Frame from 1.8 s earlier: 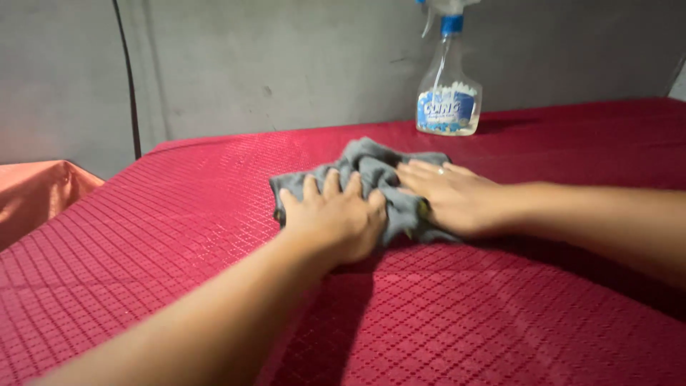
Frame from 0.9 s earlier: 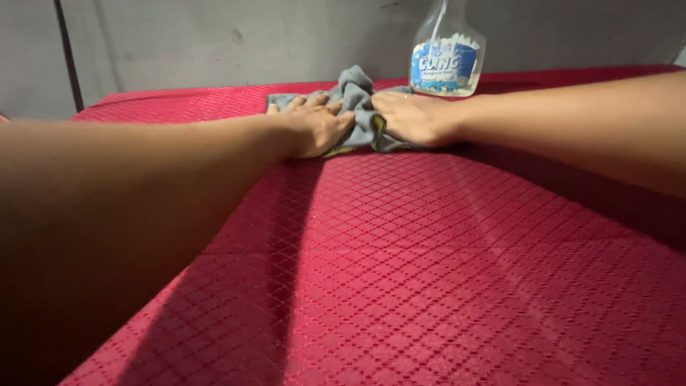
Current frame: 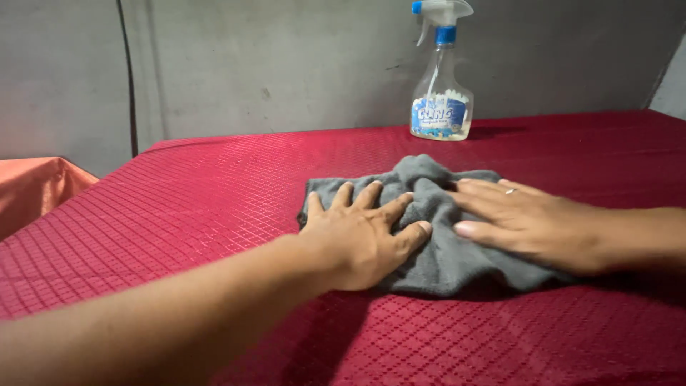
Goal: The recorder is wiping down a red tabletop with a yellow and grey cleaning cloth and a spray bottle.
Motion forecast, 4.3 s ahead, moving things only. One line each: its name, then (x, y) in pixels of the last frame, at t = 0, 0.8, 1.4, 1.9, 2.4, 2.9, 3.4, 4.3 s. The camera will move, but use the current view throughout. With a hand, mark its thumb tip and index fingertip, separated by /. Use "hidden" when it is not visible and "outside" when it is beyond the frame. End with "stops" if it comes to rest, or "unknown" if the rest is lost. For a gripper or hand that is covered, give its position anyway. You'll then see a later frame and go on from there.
grey and yellow cleaning cloth: (429, 227) (409, 148) (422, 250) (383, 196) (351, 157) (372, 210) (384, 215) (337, 175)
left hand: (420, 228)/(399, 190) (404, 164)/(399, 138) (419, 258)/(395, 211) (358, 222)/(387, 195) (359, 171)/(343, 148) (381, 236)/(368, 202) (349, 239)/(370, 198) (348, 182)/(316, 163)
right hand: (479, 239)/(446, 193) (429, 151)/(445, 131) (467, 246)/(446, 209) (416, 200)/(398, 165) (387, 178)/(374, 160) (417, 231)/(403, 206) (422, 227)/(395, 187) (367, 188)/(369, 153)

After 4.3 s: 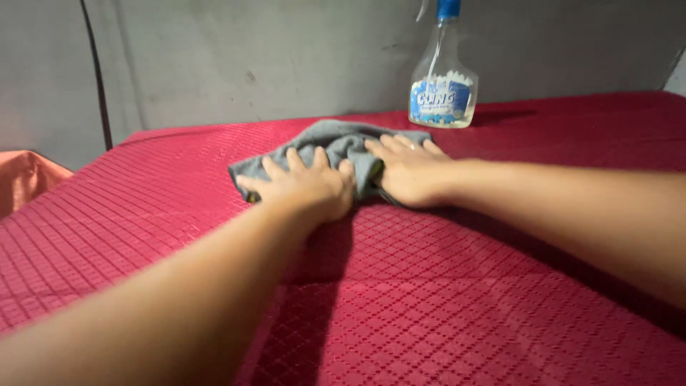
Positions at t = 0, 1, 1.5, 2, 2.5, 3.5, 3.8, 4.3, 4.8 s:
grey and yellow cleaning cloth: (338, 159) (440, 152) (347, 164) (415, 226) (460, 175) (411, 244) (388, 203) (346, 136) (364, 193)
left hand: (348, 165)/(317, 147) (439, 174)/(442, 161) (349, 172)/(330, 151) (416, 229)/(382, 191) (461, 186)/(446, 159) (398, 273)/(410, 242) (362, 223)/(386, 197) (344, 159)/(347, 140) (369, 208)/(346, 174)
right hand: (367, 172)/(370, 138) (462, 169)/(456, 135) (368, 185)/(366, 156) (490, 243)/(452, 191) (500, 197)/(488, 148) (450, 250)/(417, 197) (419, 210)/(391, 173) (369, 148)/(370, 122) (408, 209)/(400, 166)

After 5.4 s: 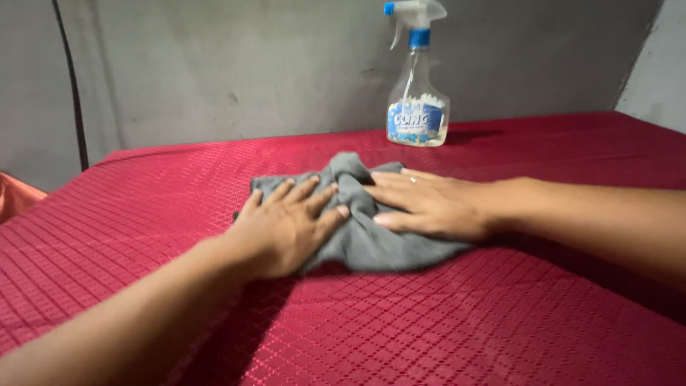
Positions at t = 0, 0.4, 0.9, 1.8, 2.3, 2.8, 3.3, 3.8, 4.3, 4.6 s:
grey and yellow cleaning cloth: (354, 214) (323, 169) (371, 172) (405, 252) (332, 190) (395, 179) (449, 245) (373, 236) (367, 180) (401, 201)
left hand: (332, 234)/(349, 206) (322, 175)/(313, 155) (372, 187)/(368, 171) (402, 278)/(399, 243) (323, 211)/(327, 195) (388, 191)/(387, 170) (438, 258)/(431, 228) (372, 258)/(366, 229) (357, 203)/(363, 178) (385, 221)/(397, 191)
right hand: (385, 226)/(362, 189) (342, 179)/(341, 156) (391, 180)/(395, 156) (449, 253)/(417, 223) (356, 197)/(342, 174) (425, 191)/(430, 160) (488, 254)/(473, 215) (409, 249)/(383, 210) (399, 194)/(390, 166) (438, 216)/(422, 180)

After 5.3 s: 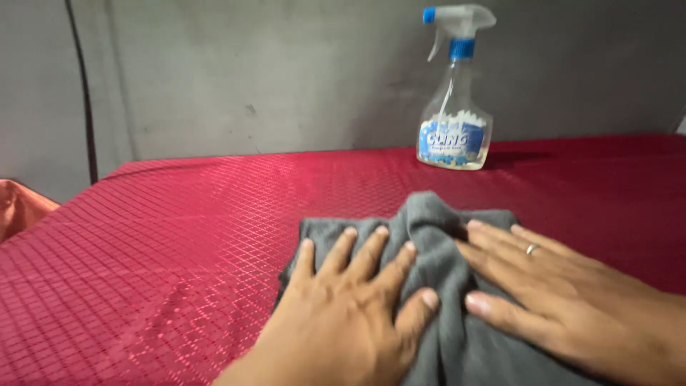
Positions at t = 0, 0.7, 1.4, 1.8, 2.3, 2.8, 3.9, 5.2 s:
grey and yellow cleaning cloth: (439, 300) (377, 190) (363, 207) (411, 262) (373, 190) (349, 176) (450, 222) (547, 267)
left hand: (424, 313)/(420, 258) (364, 215)/(378, 186) (367, 216)/(336, 189) (395, 270)/(373, 227) (361, 221)/(376, 190) (359, 186)/(336, 161) (431, 251)/(446, 223) (622, 218)/(502, 172)
right hand: (488, 301)/(460, 233) (400, 200)/(373, 193) (403, 228)/(392, 201) (441, 264)/(427, 223) (400, 195)/(401, 183) (380, 186)/(380, 160) (503, 242)/(473, 217) (497, 56)/(511, 57)

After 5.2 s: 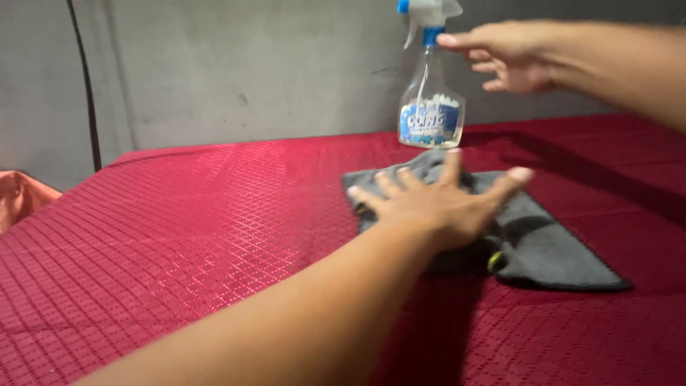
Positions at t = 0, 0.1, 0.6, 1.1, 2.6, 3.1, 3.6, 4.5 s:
grey and yellow cleaning cloth: (477, 220) (498, 218) (427, 179) (325, 196) (236, 187) (173, 194) (393, 190) (252, 178)
clear spray bottle with blue label: (431, 94) (431, 94) (425, 82) (435, 105) (555, 135) (530, 111) (516, 96) (439, 88)
left hand: (523, 173)/(445, 145) (562, 199)/(486, 149) (456, 169)/(425, 135) (353, 188)/(325, 158) (260, 188)/(261, 180) (198, 182)/(189, 174) (423, 179)/(392, 155) (282, 172)/(261, 155)
right hand: (444, 45)/(461, 45) (426, 39)/(435, 48) (424, 10)/(416, 18) (423, 45)/(428, 44) (384, 82)/(377, 81) unknown

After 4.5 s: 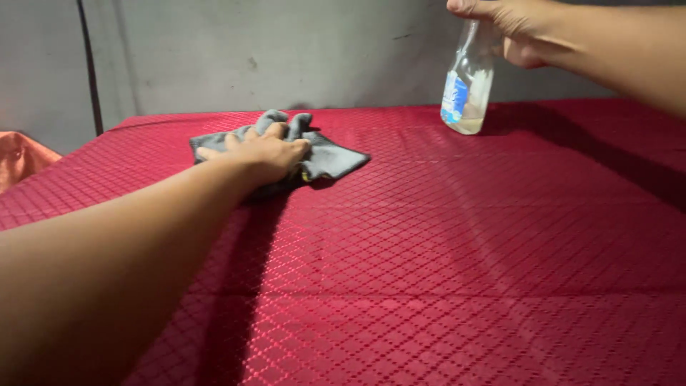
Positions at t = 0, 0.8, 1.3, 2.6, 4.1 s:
grey and yellow cleaning cloth: (281, 152) (418, 213) (359, 177) (394, 208) (448, 215)
clear spray bottle with blue label: (469, 71) (462, 85) stops
left hand: (309, 148)/(290, 132) (454, 219)/(439, 172) (358, 186)/(359, 160) (391, 213)/(391, 177) (436, 218)/(429, 186)
right hand: (455, 10)/(465, 8) (418, 164)/(418, 140) (379, 171)/(364, 143) (420, 204)/(410, 160) (463, 207)/(484, 171)

